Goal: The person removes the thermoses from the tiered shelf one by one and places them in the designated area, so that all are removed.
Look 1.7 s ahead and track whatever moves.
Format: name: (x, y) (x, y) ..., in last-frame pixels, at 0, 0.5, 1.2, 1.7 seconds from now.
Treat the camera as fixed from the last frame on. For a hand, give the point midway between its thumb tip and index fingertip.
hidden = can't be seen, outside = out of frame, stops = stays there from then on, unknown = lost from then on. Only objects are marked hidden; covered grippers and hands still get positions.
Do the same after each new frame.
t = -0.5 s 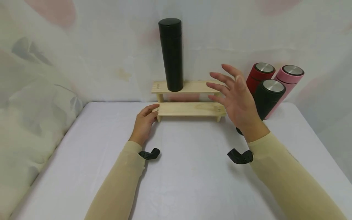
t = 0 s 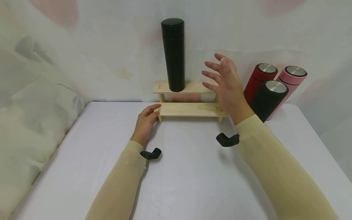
right hand: (214, 56) (198, 54) (181, 61) (173, 59)

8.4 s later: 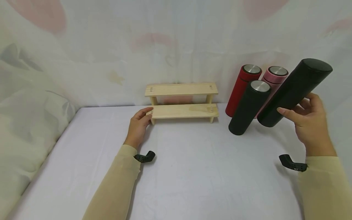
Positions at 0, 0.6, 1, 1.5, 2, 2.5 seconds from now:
all-black thermos: (292, 94) (280, 101) (275, 103) (273, 106) stops
right hand: (285, 99) (275, 104) (270, 107) (267, 110) (268, 110) (290, 100)

